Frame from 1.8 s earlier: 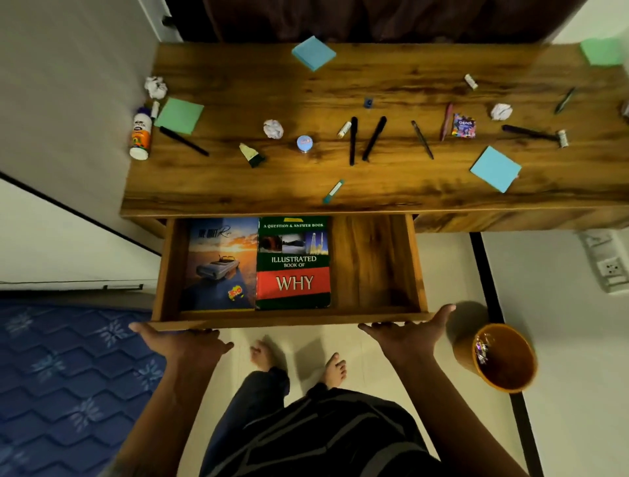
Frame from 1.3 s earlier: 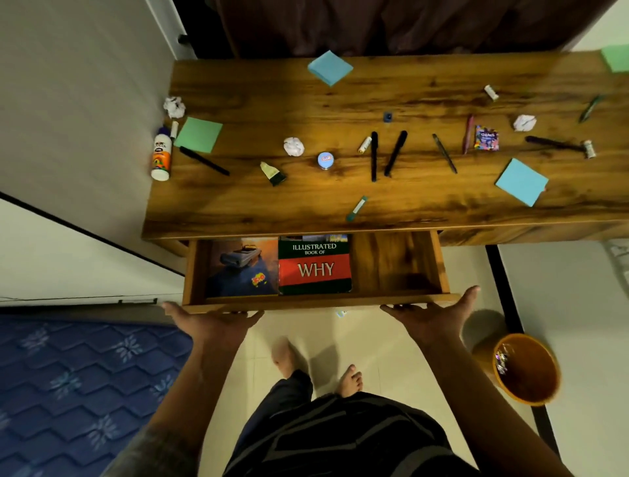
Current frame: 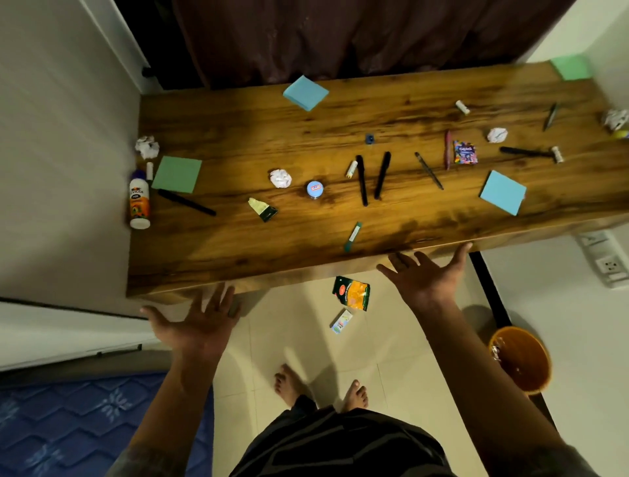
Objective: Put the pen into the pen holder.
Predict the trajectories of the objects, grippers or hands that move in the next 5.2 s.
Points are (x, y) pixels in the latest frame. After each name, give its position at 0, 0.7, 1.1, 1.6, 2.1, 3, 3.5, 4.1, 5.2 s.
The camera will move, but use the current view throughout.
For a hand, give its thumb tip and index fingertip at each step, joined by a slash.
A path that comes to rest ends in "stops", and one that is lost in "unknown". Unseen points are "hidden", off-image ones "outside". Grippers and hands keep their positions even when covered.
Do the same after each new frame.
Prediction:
black pen: (362, 180) (362, 180) (362, 180) (361, 173) (364, 188) (520, 201) outside outside hidden
black pen: (381, 175) (381, 175) (381, 175) (382, 175) (393, 184) (566, 213) outside outside hidden
left hand: (151, 297)/(209, 284) (311, 250)/(344, 255) (399, 200)/(404, 189) (377, 176)/(368, 183) (376, 188)/(366, 183) (538, 215)/(542, 203) outside outside outside
right hand: (461, 238)/(411, 253) (573, 214)/(486, 203) (437, 177)/(435, 188) (389, 166)/(402, 170) (393, 176)/(407, 180) (587, 211)/(595, 202) outside outside outside

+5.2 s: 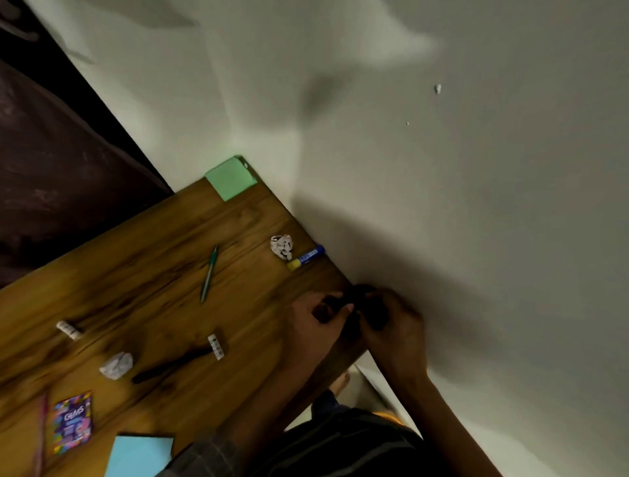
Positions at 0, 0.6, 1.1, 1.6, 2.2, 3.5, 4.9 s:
black pen: (172, 365) (172, 365) (172, 365) (168, 364) (149, 357) (378, 310) hidden
pink pen: (41, 433) (41, 433) (41, 433) (43, 429) (51, 412) (352, 285) hidden
left hand: (349, 309)/(343, 302) (247, 319)/(245, 314) (110, 425)/(127, 435) (15, 460)/(10, 466) (25, 431)/(27, 436) (354, 298)/(352, 295) outside
right hand: (361, 309)/(365, 297) (295, 304)/(301, 286) (164, 363)/(166, 347) (161, 369)/(166, 356) (140, 361)/(147, 351) (371, 314)/(372, 301) (107, 360)/(110, 341)

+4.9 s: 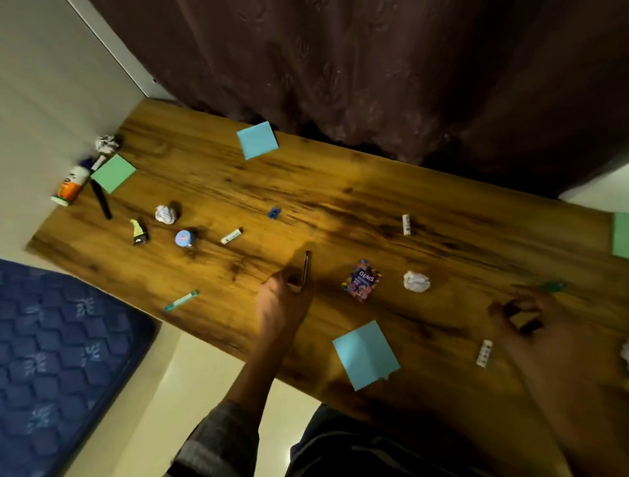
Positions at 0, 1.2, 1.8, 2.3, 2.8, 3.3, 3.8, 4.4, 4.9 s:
thin grey pen: (305, 272) (353, 286) (605, 412) outside hidden hidden hidden hidden hidden
green pen: (539, 292) (556, 316) outside outside hidden hidden hidden hidden hidden
left hand: (310, 277)/(301, 276) (355, 281)/(353, 277) (614, 413)/(611, 405) outside outside (563, 439)/(561, 434) (354, 416)/(367, 406) (135, 344)/(140, 340) (186, 309)/(175, 292)
right hand: (491, 304)/(503, 293) (557, 322)/(585, 310) outside outside outside outside (576, 425)/(585, 402) (251, 378)/(269, 360) (248, 273)/(262, 252)

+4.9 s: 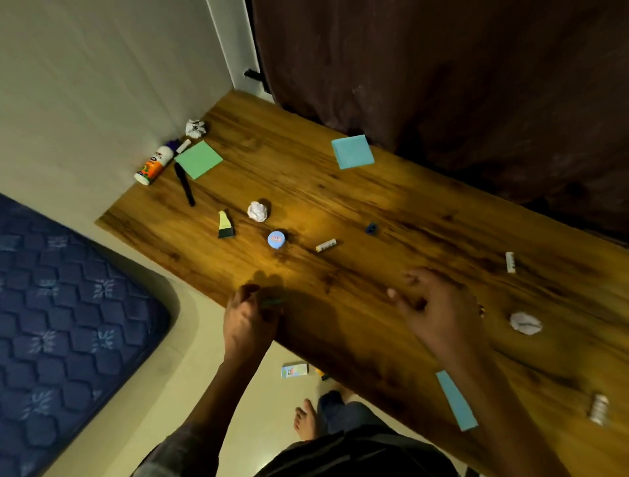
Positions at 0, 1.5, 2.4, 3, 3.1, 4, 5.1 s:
slim green and white lead case: (267, 303) (321, 347) outside hidden hidden hidden hidden
small blue sharpener: (371, 229) (439, 350) outside hidden hidden hidden hidden
left hand: (278, 315)/(266, 295) (319, 342)/(319, 334) outside outside outside outside (129, 417)/(133, 414)
right hand: (391, 293)/(401, 273) (423, 366)/(435, 341) outside outside outside outside (233, 419)/(247, 385)

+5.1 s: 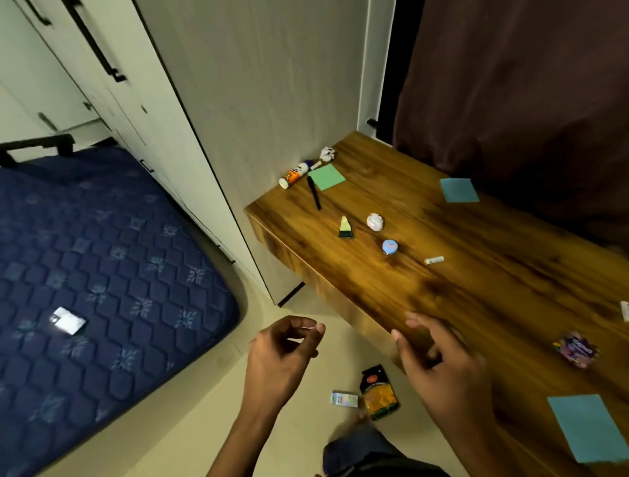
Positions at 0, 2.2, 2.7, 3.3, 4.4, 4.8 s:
black pen: (313, 192) (588, 419) outside outside hidden hidden
left hand: (320, 323)/(318, 326) (600, 439)/(562, 422) outside outside outside outside
right hand: (394, 350)/(408, 325) outside outside outside outside outside

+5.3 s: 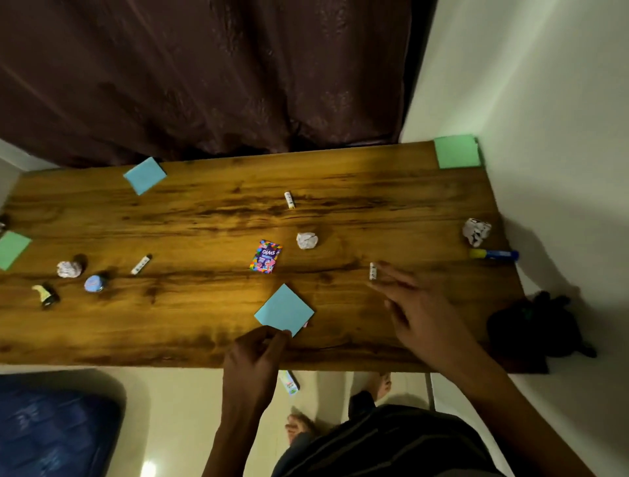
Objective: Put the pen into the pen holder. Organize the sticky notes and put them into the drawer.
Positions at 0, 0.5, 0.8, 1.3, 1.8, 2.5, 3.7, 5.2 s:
green sticky note pad: (12, 249) (12, 249) (12, 249) (12, 249) (12, 249) (23, 250) (141, 263) (360, 333)
left hand: (284, 333)/(290, 341) (170, 388)/(184, 393) (97, 406)/(110, 403) outside/(23, 368) outside outside (76, 265)/(77, 256) (331, 332)/(335, 321)
right hand: (382, 308)/(365, 281) (303, 417)/(311, 351) (217, 437)/(234, 359) (90, 356)/(125, 308) (6, 310)/(25, 286) outside/(7, 227) (122, 245)/(130, 239) (381, 323)/(382, 319)

